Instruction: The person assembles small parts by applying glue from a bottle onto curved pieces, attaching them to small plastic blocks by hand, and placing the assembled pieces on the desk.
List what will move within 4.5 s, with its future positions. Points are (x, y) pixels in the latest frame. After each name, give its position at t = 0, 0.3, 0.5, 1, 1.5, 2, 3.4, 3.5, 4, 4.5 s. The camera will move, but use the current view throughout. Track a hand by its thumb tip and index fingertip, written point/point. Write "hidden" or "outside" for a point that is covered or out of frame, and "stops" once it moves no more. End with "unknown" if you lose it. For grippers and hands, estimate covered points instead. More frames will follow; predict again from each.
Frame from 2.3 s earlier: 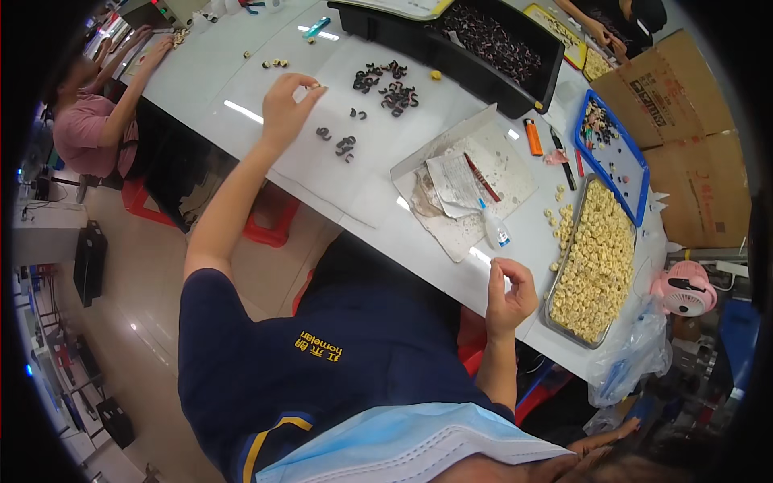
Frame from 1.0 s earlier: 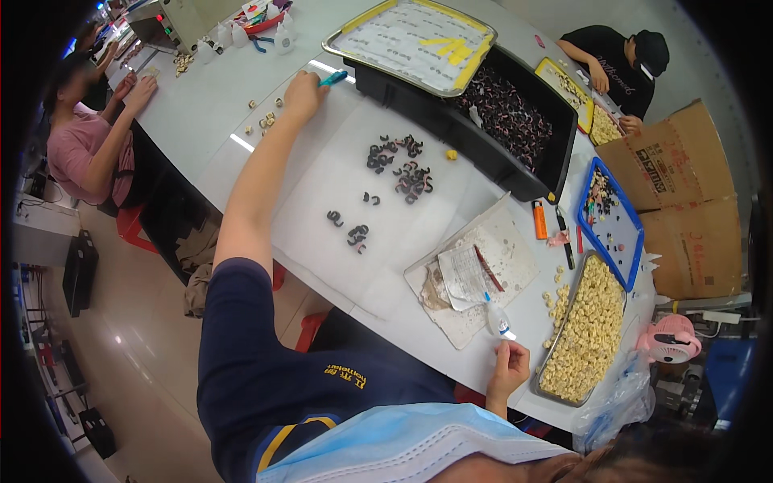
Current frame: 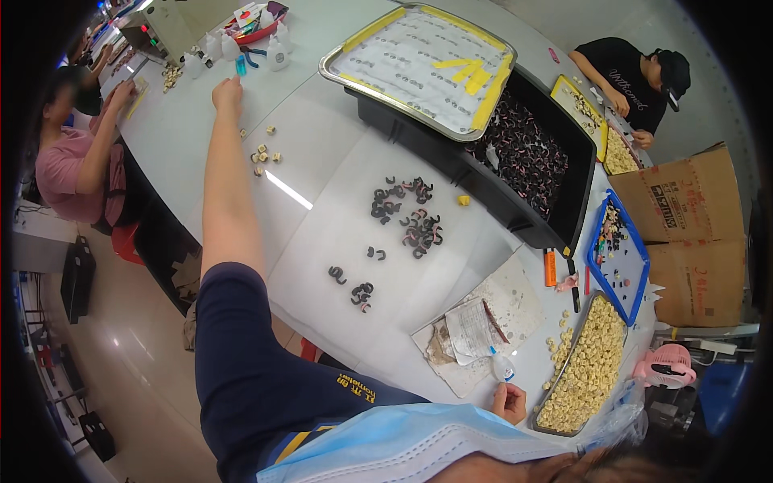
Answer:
glue bottle with blue nozzle: (502, 365) (502, 365) (502, 365) (502, 365) (502, 365) (502, 365) (501, 363) (499, 367) (496, 416) (491, 442)
dark curved piece: (371, 252) (371, 252) (371, 252) (371, 252) (371, 252) (371, 252) hidden hidden (444, 405) (441, 409)
left hand: (237, 73)/(236, 77) (260, 77)/(255, 69) (283, 144)/(305, 129) outside outside (370, 247)/(375, 235) (405, 320)/(404, 303) (434, 403)/(443, 388) (439, 411)/(446, 396) (434, 414)/(442, 398)
right hand: (502, 387)/(504, 387) (500, 387)/(503, 387) (501, 385)/(503, 384) (510, 382)/(512, 383) (514, 378)/(515, 378) (520, 376)/(520, 378) (505, 367)/(518, 356) (497, 366)/(510, 356) (489, 413)/(491, 401) (488, 432)/(490, 428)

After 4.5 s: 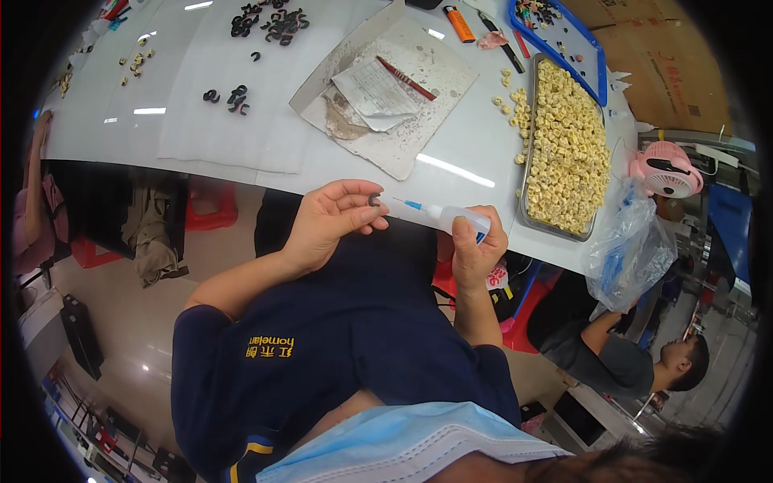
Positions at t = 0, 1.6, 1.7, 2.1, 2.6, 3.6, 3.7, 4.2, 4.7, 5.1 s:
glue bottle with blue nozzle: (455, 219) hidden hidden (452, 213) (435, 133) stops
dark curved piece: (374, 199) (375, 201) (374, 200) (370, 195) (361, 187) (393, 204) (399, 203) (389, 223) (405, 214) (405, 217)
small cream plastic block: hidden hidden hidden hidden hidden (400, 206) (405, 204) (393, 226) (409, 215) (410, 217)

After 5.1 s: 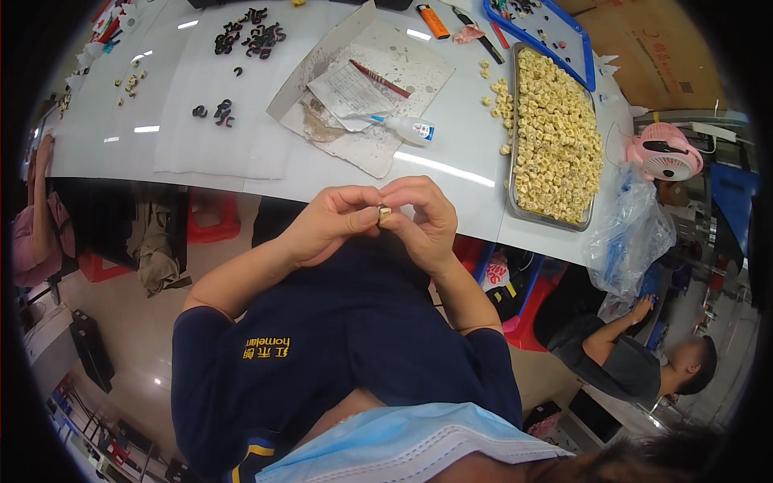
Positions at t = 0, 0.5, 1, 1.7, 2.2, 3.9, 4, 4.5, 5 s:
glue bottle with blue nozzle: (412, 128) (412, 128) (412, 128) (412, 128) (407, 138) (426, 214) (423, 215) (427, 220) (426, 212)
dark curved piece: (380, 213) (360, 205) (316, 199) (166, 80) stops
dark curved piece: (238, 71) (238, 71) (238, 71) (242, 67) hidden (355, 201) (356, 200) (355, 200) (348, 196)
small cream plastic block: (385, 213) (363, 204) (319, 200) (165, 79) stops
left hand: (371, 210)/(388, 208) (349, 197)/(371, 203) (300, 189)/(309, 185) (233, 79)/(245, 67) (314, 174)/(321, 164) (350, 211)/(363, 190) (352, 211)/(364, 190) (351, 212)/(362, 188) (346, 209)/(354, 185)
right hand: (380, 217)/(389, 198) (375, 213)/(375, 193) (351, 209)/(360, 177) (429, 162)/(433, 157) (408, 147)/(422, 129) (419, 215)/(429, 212) (417, 215)/(428, 212) (421, 222)/(432, 219) (426, 213)/(434, 208)

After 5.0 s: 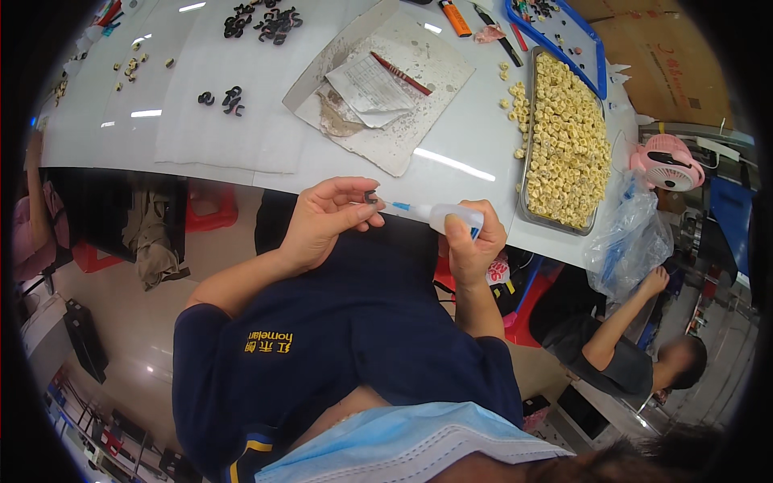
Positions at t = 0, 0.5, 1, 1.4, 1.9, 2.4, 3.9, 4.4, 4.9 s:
glue bottle with blue nozzle: (449, 217) (425, 127) stops
dark curved piece: (371, 197) (350, 185) (362, 192) (391, 197) (395, 214) (395, 240) hidden hidden hidden
dark curved piece: hidden hidden hidden hidden hidden (205, 99) (205, 99) (204, 97) (265, 131)
small cream plastic block: hidden hidden (481, 115) (422, 198) (399, 214) (394, 240) hidden hidden hidden
left hand: (365, 208)/(373, 184) (345, 198)/(354, 174) (356, 204)/(364, 179) (381, 204)/(392, 185) (381, 208)/(399, 197) (378, 237)/(393, 223) (190, 101)/(192, 94) (208, 103)/(199, 97) (200, 102)/(197, 93)
right hand: (446, 217)/(453, 212) (457, 123)/(467, 118) (478, 121)/(480, 106) (422, 206)/(430, 179) (402, 217)/(405, 190) (394, 246)/(394, 231) (396, 189)/(422, 154) (416, 178)/(421, 167) (443, 146)/(452, 132)

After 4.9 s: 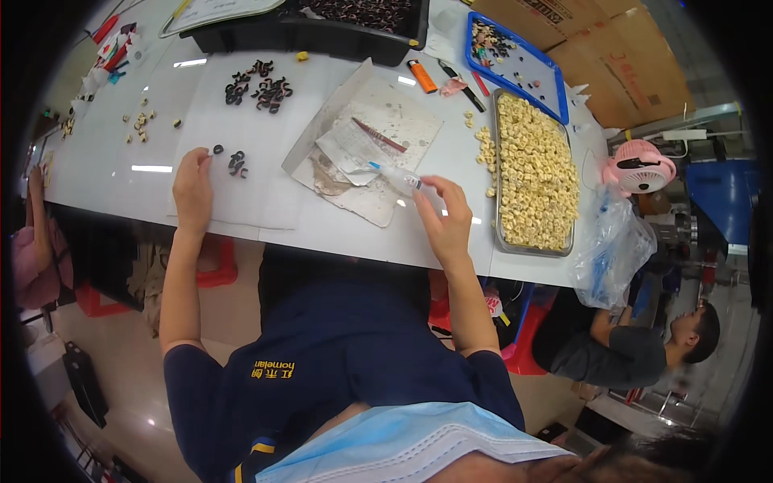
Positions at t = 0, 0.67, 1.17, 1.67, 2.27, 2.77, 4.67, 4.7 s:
glue bottle with blue nozzle: (402, 179) (424, 205) (435, 246) (422, 255) (426, 255) (423, 257) (381, 192) (381, 192)
dark curved piece: (268, 190) (359, 241) (364, 243) (364, 244) (363, 243) (362, 245) (382, 257) (381, 257)
left hand: (207, 161)/(204, 153) (351, 238)/(359, 229) (361, 251)/(365, 233) (361, 255)/(367, 234) (361, 254)/(367, 232) (360, 256)/(364, 232) (369, 256)/(386, 246) (370, 257)/(387, 248)
right hand: (420, 194)/(428, 181) (417, 216)/(423, 204) (438, 247)/(439, 243) (415, 253)/(425, 251) (417, 254)/(427, 253) (415, 257)/(427, 255) (381, 261)/(382, 244) (380, 262)/(381, 244)

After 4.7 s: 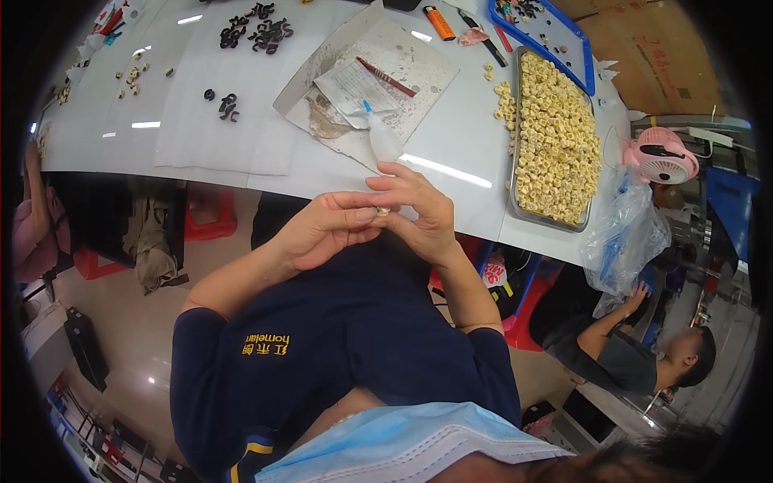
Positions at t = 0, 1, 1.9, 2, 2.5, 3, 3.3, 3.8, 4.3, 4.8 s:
glue bottle with blue nozzle: (383, 138) (383, 138) (383, 138) (383, 138) (383, 138) (394, 135) (427, 154) (448, 213) (427, 215) (425, 214)
dark curved piece: (378, 210) (382, 224) (352, 203) (301, 163) hidden hidden hidden hidden hidden hidden
dark curved piece: (209, 94) (209, 94) (209, 94) (209, 94) (213, 94) (200, 89) (213, 93) (363, 200) stops
small cream plastic block: (383, 213) (385, 226) (356, 202) (304, 164) hidden hidden hidden hidden hidden hidden
left hand: (365, 210)/(386, 200) (381, 230)/(391, 219) (342, 194)/(364, 203) (287, 167)/(297, 164) (205, 102)/(202, 87) (198, 94)/(197, 88) (226, 117)/(221, 97) (359, 211)/(366, 188) stops
right hand: (377, 215)/(378, 195) (372, 245)/(378, 224) (361, 209)/(366, 188) (364, 200)/(375, 169) (406, 166)/(415, 150) (394, 153)/(410, 140) (417, 167)/(426, 155) (460, 213)/(457, 204) (423, 210)/(433, 209) (420, 207)/(431, 209)

